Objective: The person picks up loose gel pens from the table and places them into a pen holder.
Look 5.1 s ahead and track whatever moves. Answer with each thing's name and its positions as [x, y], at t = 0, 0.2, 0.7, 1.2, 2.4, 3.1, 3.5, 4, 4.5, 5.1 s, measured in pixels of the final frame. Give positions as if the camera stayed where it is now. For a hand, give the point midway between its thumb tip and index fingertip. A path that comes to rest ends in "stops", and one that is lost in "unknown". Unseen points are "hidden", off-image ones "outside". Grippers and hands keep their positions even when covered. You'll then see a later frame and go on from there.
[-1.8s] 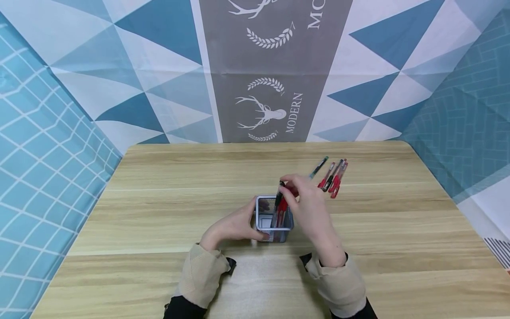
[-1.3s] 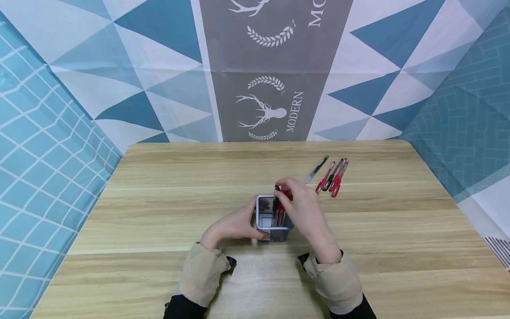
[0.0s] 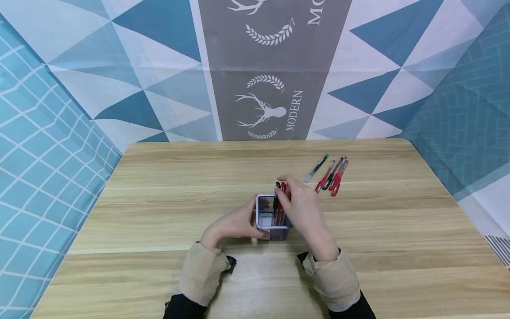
red gel pen: [339, 179] [339, 179] [339, 179] [339, 179] [341, 177] [340, 185] [340, 188] [344, 189] [351, 186] [352, 186]
right hand: [273, 184] [280, 181] [313, 173] [323, 181] [329, 200] [334, 210] [338, 213] [345, 207] [357, 198] [364, 184]

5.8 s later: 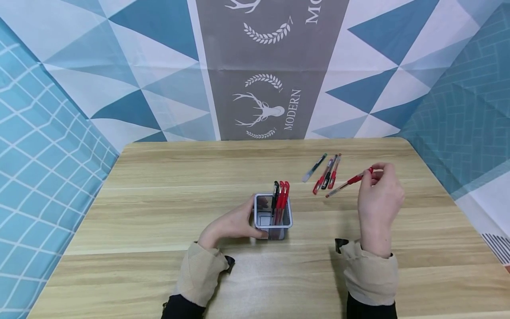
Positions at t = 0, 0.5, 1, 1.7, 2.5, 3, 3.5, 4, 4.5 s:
red gel pen: [350, 182] [345, 180] [336, 178] [300, 187] [271, 206] stops
right hand: [371, 168] [366, 164] [364, 159] [318, 167] [269, 186] [264, 191] [266, 188] [266, 187] [301, 173]

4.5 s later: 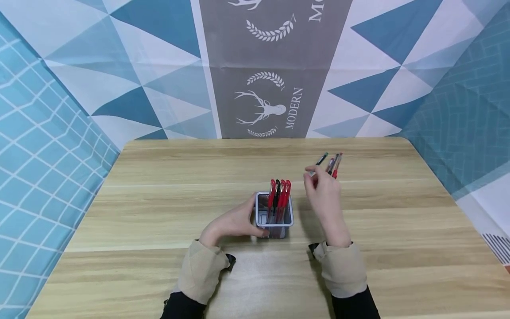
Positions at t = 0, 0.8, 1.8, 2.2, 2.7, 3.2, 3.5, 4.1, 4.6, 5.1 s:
red gel pen: [330, 165] [324, 176] [324, 176] [326, 174] [334, 171] [328, 174] [331, 174] [327, 171] [300, 178] [274, 192]
right hand: [302, 172] [316, 192] [321, 194] [326, 190] [338, 171] [344, 161] [346, 156] [352, 150] [317, 157] [277, 171]

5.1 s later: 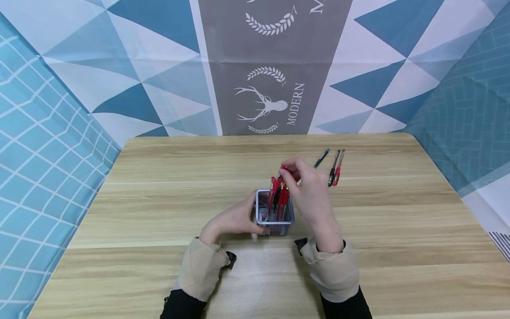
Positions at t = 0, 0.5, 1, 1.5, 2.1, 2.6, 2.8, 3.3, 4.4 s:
red gel pen: [274, 190] [268, 199] stops
right hand: [277, 169] [264, 179] [263, 183] [263, 183] [264, 182] [300, 157] [321, 155] [335, 176] [331, 183]

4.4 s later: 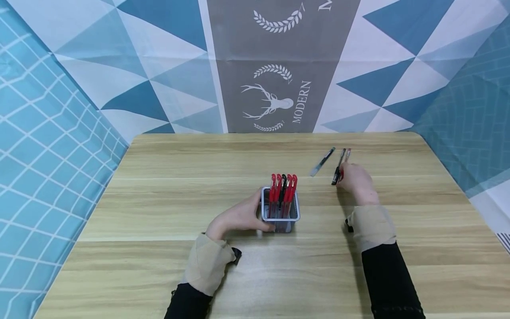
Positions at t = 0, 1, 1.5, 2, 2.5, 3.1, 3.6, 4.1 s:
red gel pen: [344, 165] [345, 161] [349, 160] [352, 153] [341, 148] [312, 160] [279, 180] [269, 193]
right hand: [337, 182] [341, 176] [348, 160] [353, 146] [349, 135] [324, 136] [280, 159] [261, 175]

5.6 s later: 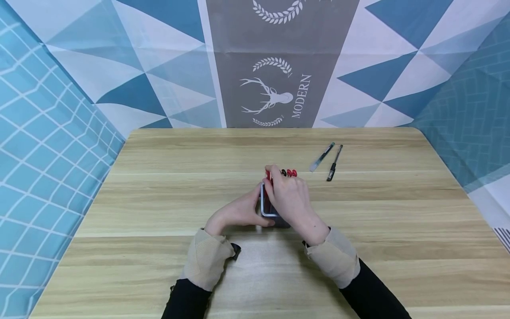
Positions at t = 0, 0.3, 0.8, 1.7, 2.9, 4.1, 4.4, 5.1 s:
right hand: [262, 174] [262, 172] [306, 160] [328, 174] [322, 179] [316, 151] [323, 148] [328, 147]

